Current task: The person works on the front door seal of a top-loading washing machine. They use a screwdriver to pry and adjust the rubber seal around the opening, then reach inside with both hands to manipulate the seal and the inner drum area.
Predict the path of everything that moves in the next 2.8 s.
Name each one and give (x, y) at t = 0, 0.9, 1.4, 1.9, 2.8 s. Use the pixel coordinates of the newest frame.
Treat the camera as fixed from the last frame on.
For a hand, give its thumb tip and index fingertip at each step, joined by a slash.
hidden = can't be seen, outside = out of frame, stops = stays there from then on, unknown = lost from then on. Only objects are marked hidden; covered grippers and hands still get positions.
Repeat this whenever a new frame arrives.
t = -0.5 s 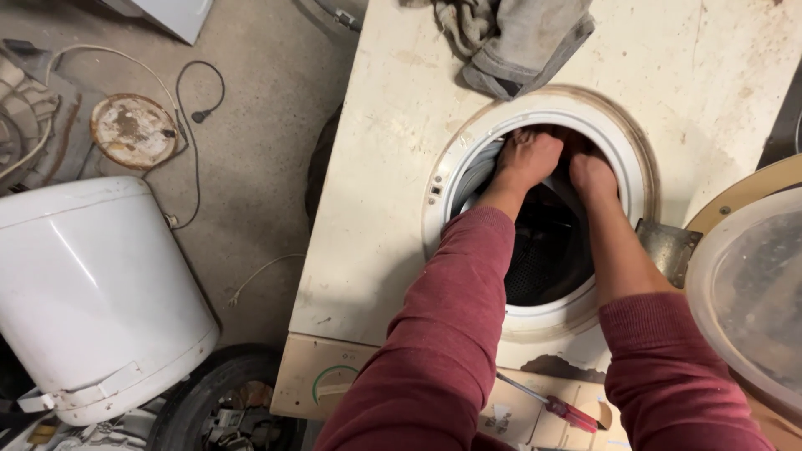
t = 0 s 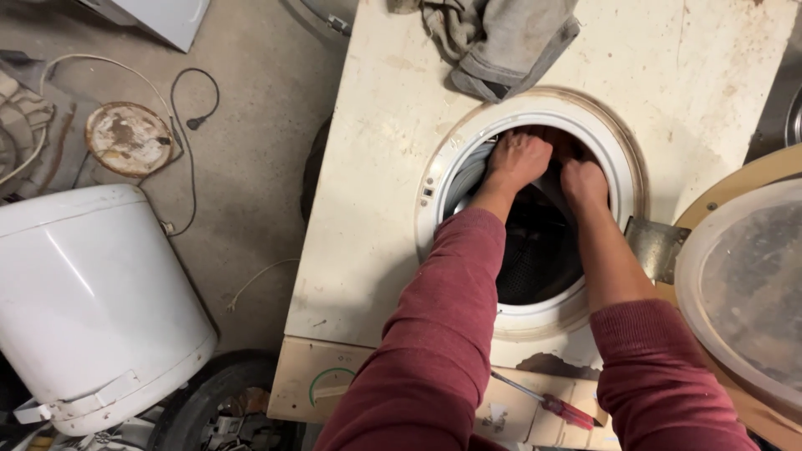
right hand: (566, 153)/(577, 137) (575, 159)/(576, 152) (577, 161)/(585, 154) (568, 158)/(577, 151) (563, 151)/(572, 150)

